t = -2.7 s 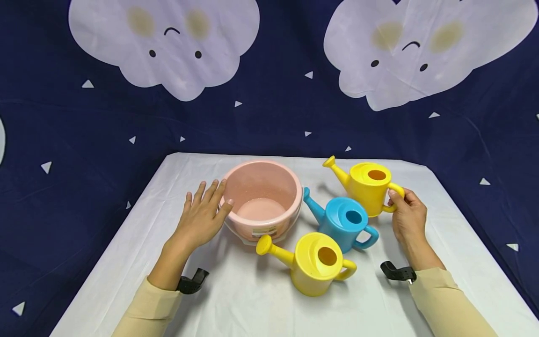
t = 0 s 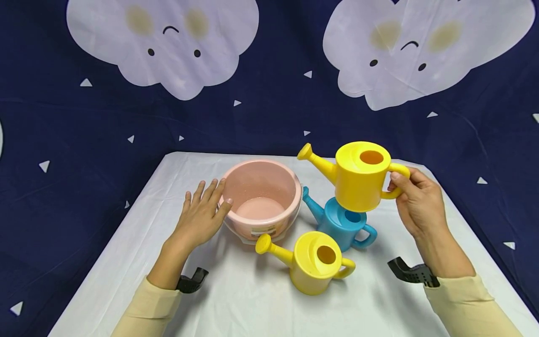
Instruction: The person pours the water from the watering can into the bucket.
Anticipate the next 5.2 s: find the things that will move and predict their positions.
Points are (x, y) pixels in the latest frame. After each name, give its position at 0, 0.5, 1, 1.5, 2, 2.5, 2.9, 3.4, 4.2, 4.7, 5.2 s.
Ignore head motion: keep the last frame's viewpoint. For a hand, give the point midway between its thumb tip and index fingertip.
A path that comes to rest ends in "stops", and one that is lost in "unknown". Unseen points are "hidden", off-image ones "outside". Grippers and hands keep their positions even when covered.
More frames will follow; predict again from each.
yellow watering can: (360, 177) (355, 179) (349, 181) (344, 180) (343, 180) (341, 180) (338, 180) (338, 178) (337, 175) stops
right hand: (392, 172) (388, 172) (382, 172) (374, 169) (371, 167) (368, 165) (362, 164) (358, 160) (355, 157) (351, 153) (349, 153)

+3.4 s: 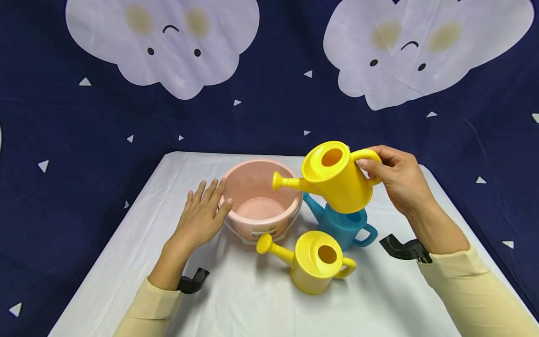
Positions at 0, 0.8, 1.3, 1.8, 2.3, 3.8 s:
right hand: (359, 159) (356, 156) (352, 153) (350, 153) (351, 152) (350, 147)

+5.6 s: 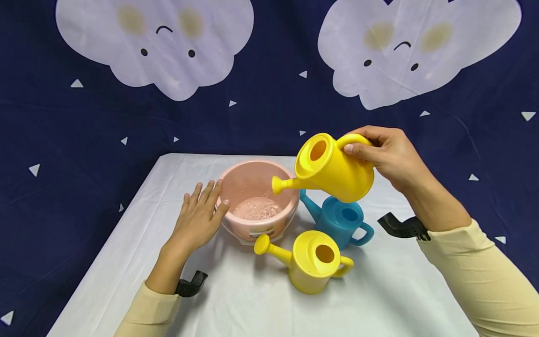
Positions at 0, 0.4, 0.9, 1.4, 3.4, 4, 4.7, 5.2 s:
yellow watering can: (335, 168) (335, 169) (335, 168) (335, 166) (332, 165) (328, 164) (326, 164) (323, 164)
right hand: (346, 145) (345, 145) (343, 143) (343, 142) (336, 140) (331, 139) (325, 137) (322, 136)

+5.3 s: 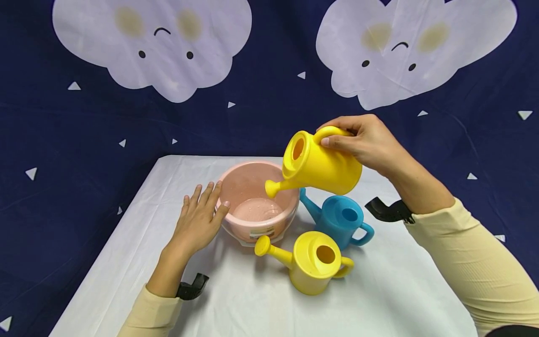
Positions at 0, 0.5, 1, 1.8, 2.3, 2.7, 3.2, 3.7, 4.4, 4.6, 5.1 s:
yellow watering can: (323, 165) (321, 163) (318, 163) (317, 164) (318, 164) (322, 164) (325, 163) (327, 160) (331, 158) (333, 158) (336, 155)
right hand: (320, 136) (317, 136) (312, 136) (311, 138) (313, 138) (318, 138) (327, 136) (334, 134) (346, 135) (349, 135) (356, 134)

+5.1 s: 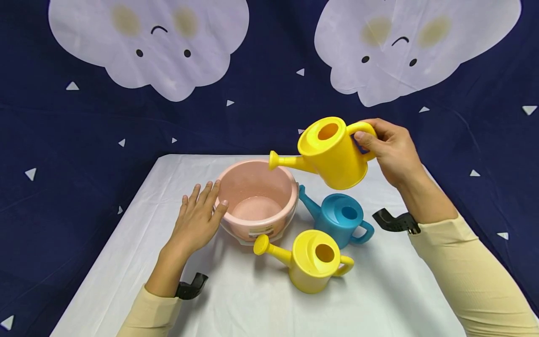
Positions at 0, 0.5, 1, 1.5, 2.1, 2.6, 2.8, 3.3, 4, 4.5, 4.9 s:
yellow watering can: (334, 154) (338, 151) (339, 149) (342, 146) (347, 146) (349, 149) (350, 150) (347, 157) (345, 164) (342, 171) (340, 172)
right hand: (355, 132) (363, 129) (366, 129) (370, 132) (376, 136) (378, 140) (377, 143) (374, 153) (371, 161) (366, 169) (364, 172)

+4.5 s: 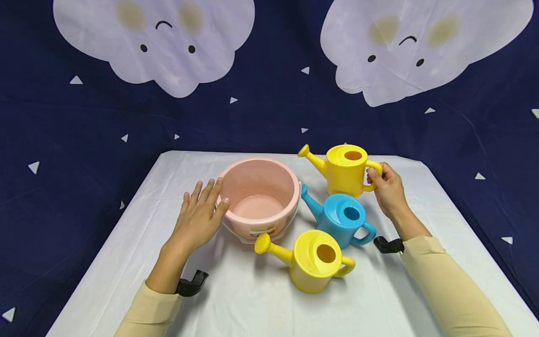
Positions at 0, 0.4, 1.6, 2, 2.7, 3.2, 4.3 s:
yellow watering can: (345, 171) (343, 172) (338, 180) (337, 181) (339, 181) (344, 182) hidden
right hand: (370, 169) (368, 173) (360, 182) (358, 185) (361, 186) (364, 188) unknown

